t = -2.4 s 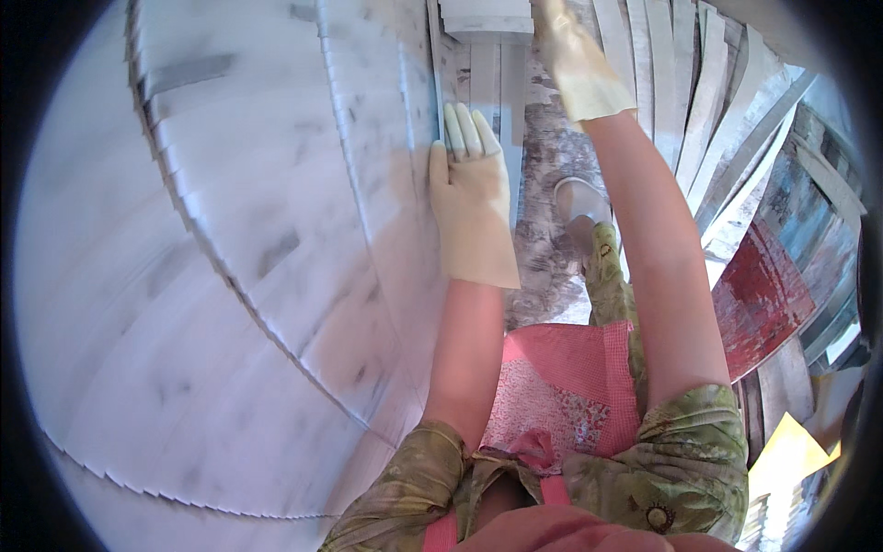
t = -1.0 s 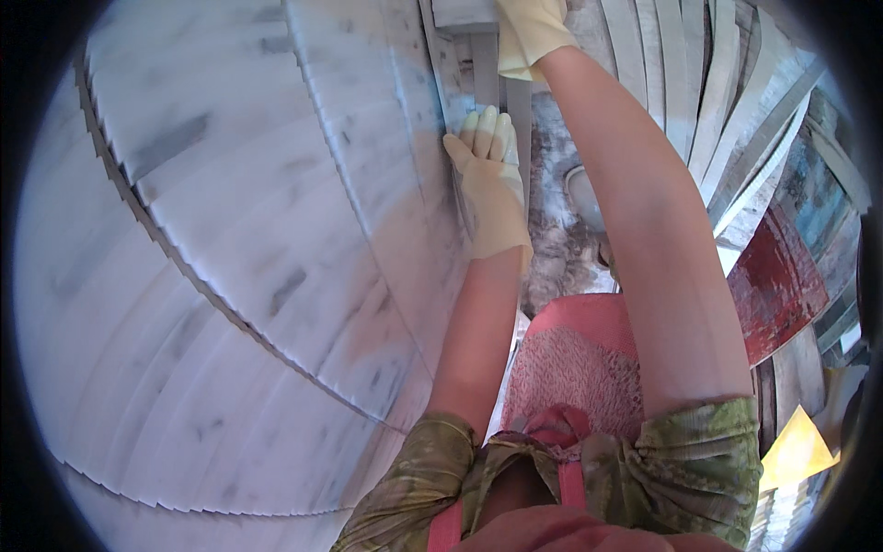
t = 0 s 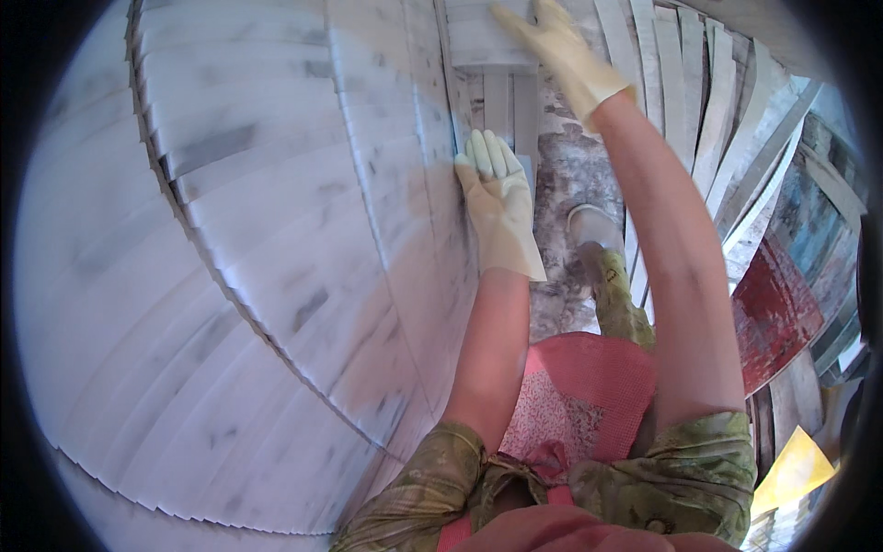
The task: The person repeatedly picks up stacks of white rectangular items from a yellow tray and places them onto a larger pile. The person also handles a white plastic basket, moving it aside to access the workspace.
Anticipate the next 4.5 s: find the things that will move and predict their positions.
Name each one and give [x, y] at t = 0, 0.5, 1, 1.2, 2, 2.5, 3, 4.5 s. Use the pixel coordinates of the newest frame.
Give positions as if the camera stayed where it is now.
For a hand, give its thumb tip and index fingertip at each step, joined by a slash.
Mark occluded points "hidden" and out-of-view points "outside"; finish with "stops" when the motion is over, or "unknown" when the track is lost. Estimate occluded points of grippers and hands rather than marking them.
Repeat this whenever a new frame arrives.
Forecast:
left hand: [453, 159]/[465, 142] [457, 161]/[470, 144] [459, 159]/[459, 140] [458, 159]/[460, 139] [452, 157]/[463, 140] [451, 154]/[458, 142] [514, 176]/[502, 156] [541, 281]/[530, 255]
right hand: [489, 13]/[513, 3] [457, 32]/outside outside [532, 54]/outside [464, 28]/outside [529, 7]/outside [613, 76]/[631, 34] [621, 191]/[634, 152]

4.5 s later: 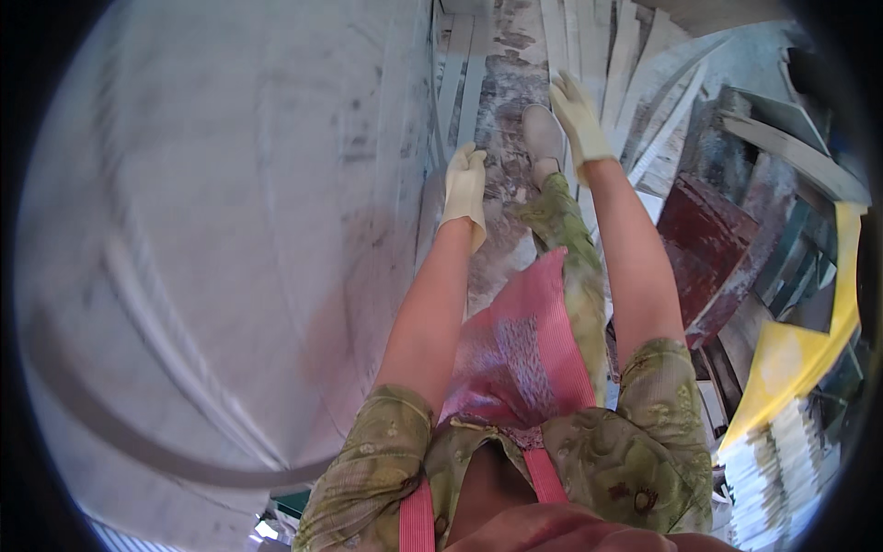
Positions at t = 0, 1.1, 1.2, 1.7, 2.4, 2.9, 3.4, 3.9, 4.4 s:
left hand: [482, 153]/[473, 144] [469, 114]/[463, 104] [471, 117]/[464, 103] [459, 59]/[450, 53] [447, 77]/[446, 70] [453, 102]/[443, 89] [463, 218]/[455, 211] [498, 321]/[501, 299] [608, 475]/[621, 463]
right hand: [545, 85]/[555, 67] [498, 28]/[501, 11] [499, 36]/[499, 14] [499, 46]/[497, 33] [481, 30]/[494, 11] [483, 26]/[491, 3] [617, 188]/[615, 182] [557, 399]/[559, 393] [553, 409]/[550, 407]

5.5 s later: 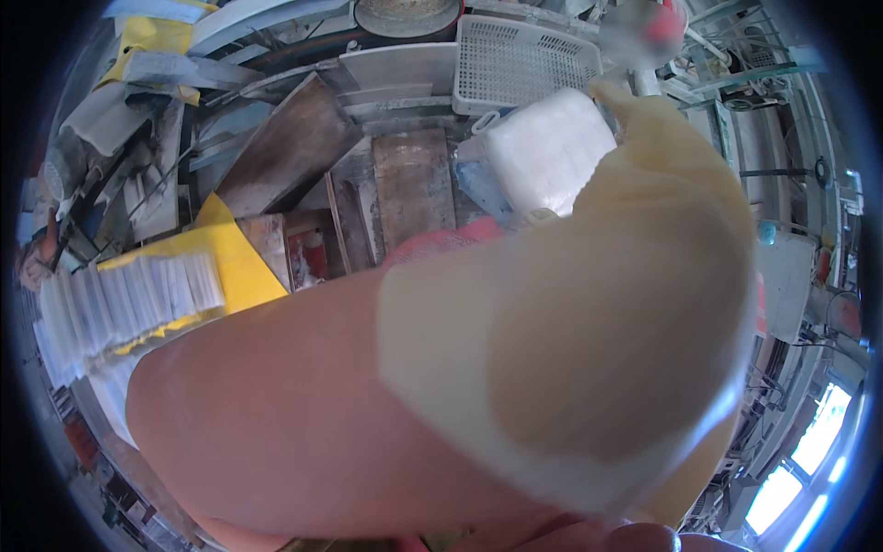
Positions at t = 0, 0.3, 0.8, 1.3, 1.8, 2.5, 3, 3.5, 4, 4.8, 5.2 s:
white marble tile: hidden hidden hidden outside outside [244, 234] [244, 295] [262, 311] [246, 297] [269, 288] [273, 304]
left hand: [589, 375]/[607, 334] [516, 294]/[534, 246] [368, 6]/[364, 2] [276, 111]/[278, 113] [290, 108]/[291, 116] [212, 239]/[229, 222] [244, 314]/[240, 311] [262, 333]/[251, 315] [255, 298]/[257, 315] [263, 310]/[262, 295] [255, 317]/[270, 309]
right hand: [515, 211]/[512, 211] [496, 139]/[497, 138] outside outside outside [262, 224]/[234, 215] [252, 287]/[218, 295] [252, 295]/[230, 302] [236, 306]/[217, 303] [259, 270]/[244, 277] [276, 205]/[260, 213]

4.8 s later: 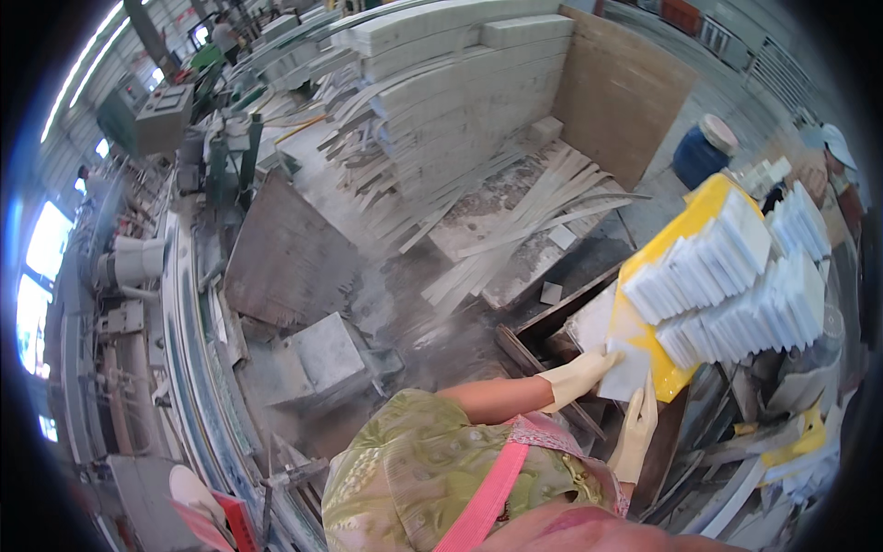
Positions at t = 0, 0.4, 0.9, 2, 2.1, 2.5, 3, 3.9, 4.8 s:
white marble tile: [625, 373] [618, 366] [599, 334] [628, 322] [627, 321] [617, 353] [630, 370] [618, 361] [628, 347]
white marble tile: hidden hidden hidden hidden hidden [697, 495] [644, 369] hidden hidden
left hand: [624, 353]/[627, 355] [632, 355]/[617, 353] [623, 322]/[616, 314] [629, 343]/[622, 335] [636, 341]/[622, 331] [639, 354]/[627, 344] [648, 351]/[632, 351] [640, 358]/[624, 344] [643, 342]/[624, 338]
right hand: [640, 390]/[648, 372] [644, 440]/[653, 423] outside [683, 540]/[707, 535] [684, 541]/[710, 533] [710, 495]/[700, 487] [640, 359]/[647, 346] [691, 528]/[702, 529] [692, 530]/[710, 521]

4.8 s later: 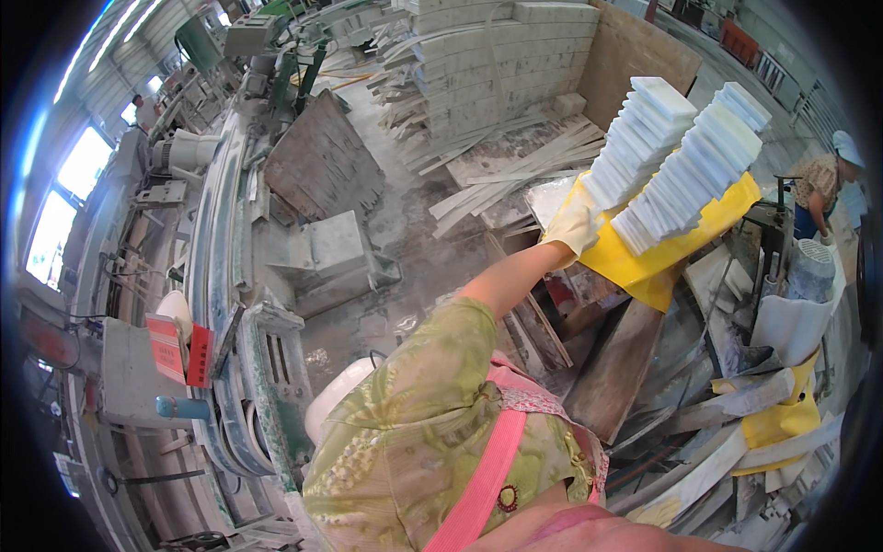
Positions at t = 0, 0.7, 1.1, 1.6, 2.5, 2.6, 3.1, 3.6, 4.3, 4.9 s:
white marble tile: [585, 232] [584, 231] [580, 231] [582, 236] [592, 275] [594, 275] [608, 278] [615, 278] [613, 279] [604, 280]
left hand: [598, 226]/[583, 225] [598, 230]/[583, 223] [595, 232]/[583, 226] [600, 235]/[585, 223] [621, 254]/[617, 250] [624, 253]/[620, 248] [623, 240]/[612, 241] [628, 255]/[618, 250] [628, 267]/[629, 258] [613, 260]/[613, 253]
right hand: [652, 505]/[675, 500] [663, 491]/[687, 479] [665, 486]/[696, 475] [700, 478]/[710, 476] [601, 253]/[621, 250] [601, 259]/[623, 257] [600, 288]/[624, 287] [599, 285]/[623, 283] [601, 283]/[624, 278] [594, 283]/[617, 283]

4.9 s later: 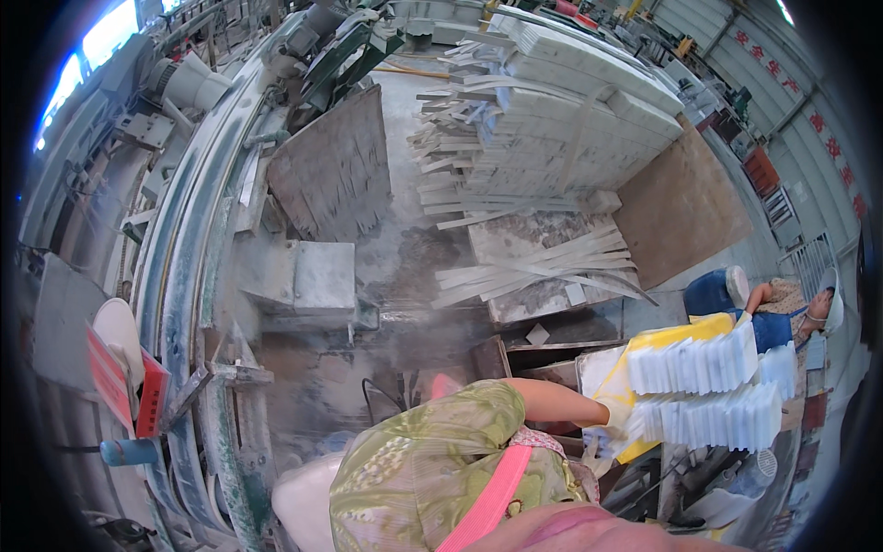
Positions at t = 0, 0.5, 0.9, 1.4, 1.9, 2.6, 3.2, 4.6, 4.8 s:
white marble tile: [602, 439] [597, 440] [596, 439] [596, 440] [597, 439] [603, 434] [605, 389] [610, 415] [610, 419]
left hand: [623, 437]/[621, 423] [620, 440]/[617, 423] [620, 439]/[618, 423] [620, 438]/[618, 422] [619, 442]/[617, 420] [624, 442]/[617, 416] [604, 408]/[603, 382] [623, 425]/[610, 398] [617, 427]/[608, 403]
right hand: [590, 434]/[606, 435] [590, 434]/[604, 436] [589, 436]/[602, 438] [589, 436]/[599, 439] [586, 438]/[597, 442] [584, 433]/[602, 433] outside outside outside

